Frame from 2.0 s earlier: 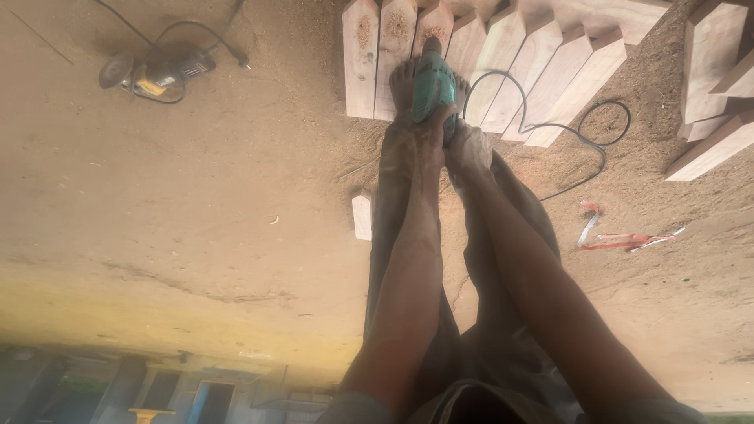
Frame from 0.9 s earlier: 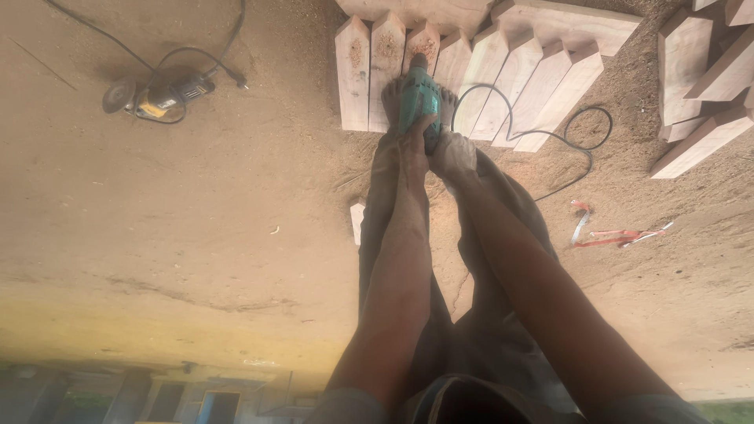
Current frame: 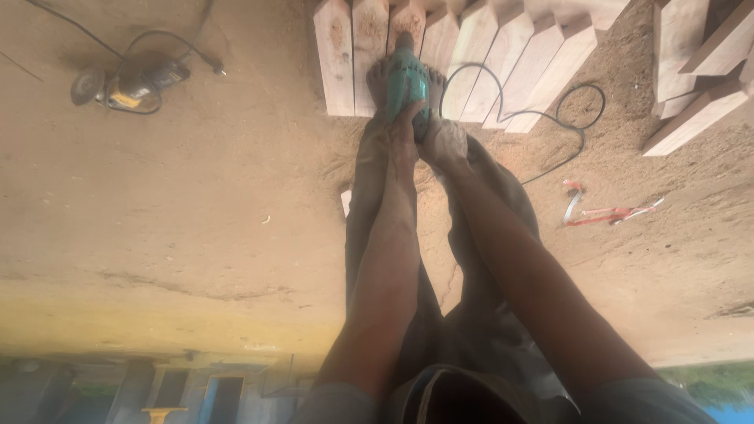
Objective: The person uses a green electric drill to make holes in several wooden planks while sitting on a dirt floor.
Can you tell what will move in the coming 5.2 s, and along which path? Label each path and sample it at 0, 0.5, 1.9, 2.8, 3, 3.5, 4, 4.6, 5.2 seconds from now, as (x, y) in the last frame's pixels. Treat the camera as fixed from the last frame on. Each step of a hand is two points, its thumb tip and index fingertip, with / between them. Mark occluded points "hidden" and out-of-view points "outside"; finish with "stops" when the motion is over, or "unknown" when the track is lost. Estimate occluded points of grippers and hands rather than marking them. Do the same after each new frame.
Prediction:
green electric drill: (408, 87) (407, 94) (426, 108) (437, 108) (435, 108) (444, 105) (436, 112) (437, 108) (440, 104)
left hand: (420, 112)/(414, 99) (418, 120)/(414, 105) (439, 133)/(417, 119) (450, 132)/(433, 128) (450, 130)/(433, 126) (457, 133)/(433, 121) (452, 133)/(433, 120) (454, 130)/(428, 124) (458, 132)/(430, 118)
right hand: (411, 142)/(432, 130) (414, 143)/(430, 134) (428, 158)/(442, 146) (435, 158)/(450, 147) (435, 156)/(447, 149) (431, 157)/(446, 155) (428, 157)/(447, 155) (431, 155)/(447, 152) (432, 153)/(442, 149)

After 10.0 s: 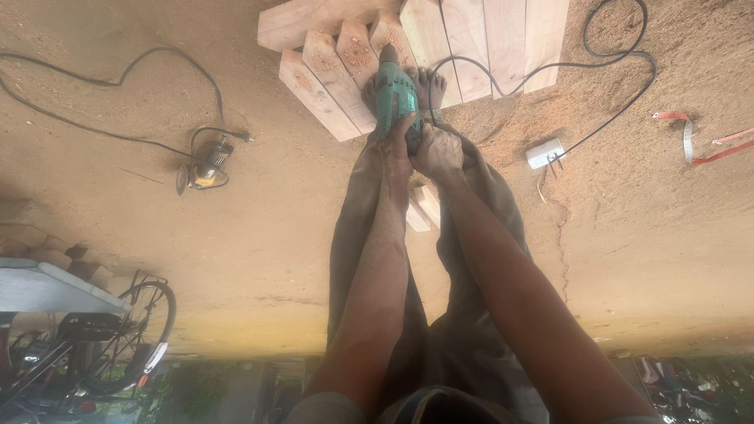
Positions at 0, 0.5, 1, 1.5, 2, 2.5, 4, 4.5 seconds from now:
green electric drill: (395, 99) (394, 99) (395, 95) (394, 91) (393, 99) (394, 101) (422, 89) (420, 89)
left hand: (408, 117)/(404, 111) (411, 114)/(408, 110) (417, 116)/(395, 110) (411, 116)/(403, 111) (413, 120)/(402, 104) (409, 114)/(408, 108) (445, 117)/(430, 112) (446, 115)/(428, 111)
right hand: (408, 152)/(425, 138) (411, 148)/(426, 132) (408, 147)/(423, 140) (406, 149)/(422, 136) (413, 151)/(426, 134) (408, 150)/(423, 133) (430, 141)/(443, 133) (432, 140)/(444, 134)

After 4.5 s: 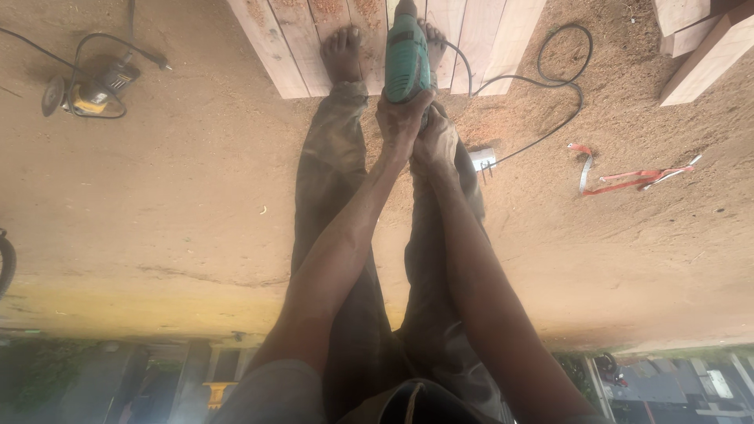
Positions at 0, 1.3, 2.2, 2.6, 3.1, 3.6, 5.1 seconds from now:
green electric drill: (406, 59) (398, 65) (388, 98) (405, 102) (399, 57) (395, 55) (391, 61)
left hand: (430, 94)/(408, 87) (414, 90)/(405, 86) (408, 93)/(403, 91) (408, 87)/(399, 86) (413, 80)/(400, 76) (407, 78)/(405, 75) (402, 81)/(404, 75)
right hand: (409, 118)/(421, 115) (397, 123)/(417, 116) (398, 124)/(415, 121) (397, 108)/(414, 110) (395, 113)/(412, 109) (391, 117)/(412, 108) (398, 116)/(413, 109)

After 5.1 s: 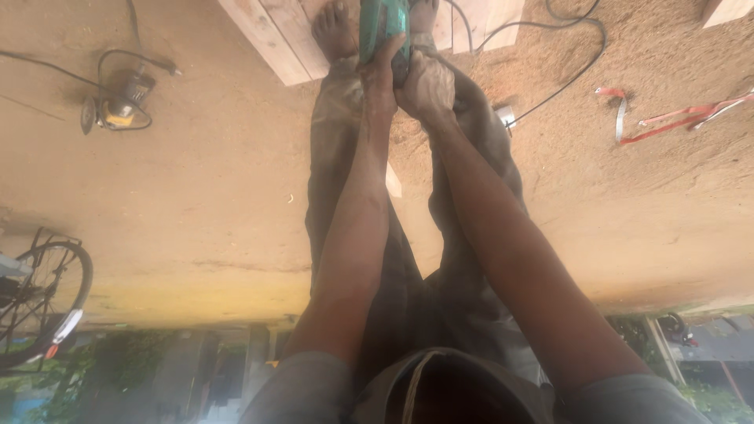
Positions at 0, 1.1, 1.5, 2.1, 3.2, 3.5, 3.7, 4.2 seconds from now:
green electric drill: (384, 26) (385, 23) (388, 41) (389, 38) (387, 20) (388, 16) (389, 11) (391, 21)
left hand: (398, 45)/(400, 39) (392, 39)/(391, 32) (408, 44)/(403, 29) (404, 47)/(402, 34) (395, 32)/(386, 21) (395, 39)/(393, 32) (398, 34)/(395, 27) (397, 44)/(399, 29)
right hand: (399, 84)/(414, 75) (392, 89)/(413, 76) (401, 74)/(413, 69) (401, 84)/(413, 70) (408, 83)/(422, 57) (409, 83)/(421, 64) (408, 80)/(420, 56) (401, 85)/(417, 70)

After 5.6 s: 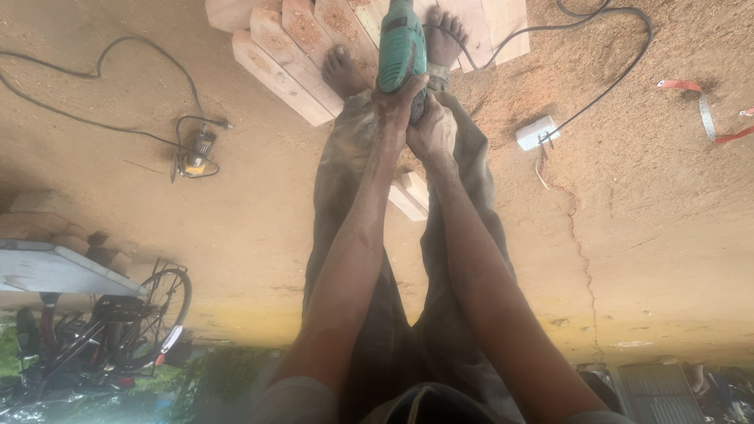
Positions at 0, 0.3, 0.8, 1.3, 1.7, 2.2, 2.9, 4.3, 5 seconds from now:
left hand: (423, 80)/(402, 71) (425, 78)/(395, 70) (422, 81)/(403, 74) (423, 79)/(408, 73) (424, 78)/(408, 70) (423, 73)/(396, 67) (411, 74)/(403, 71) (419, 69)/(407, 67) (428, 66)/(406, 52)
right hand: (398, 112)/(417, 103) (397, 111)/(416, 105) (398, 113)/(417, 107) (399, 113)/(417, 108) (399, 111)/(417, 108) (400, 111)/(415, 102) (396, 120)/(415, 110) (403, 106)/(415, 104) (393, 96)/(408, 95)

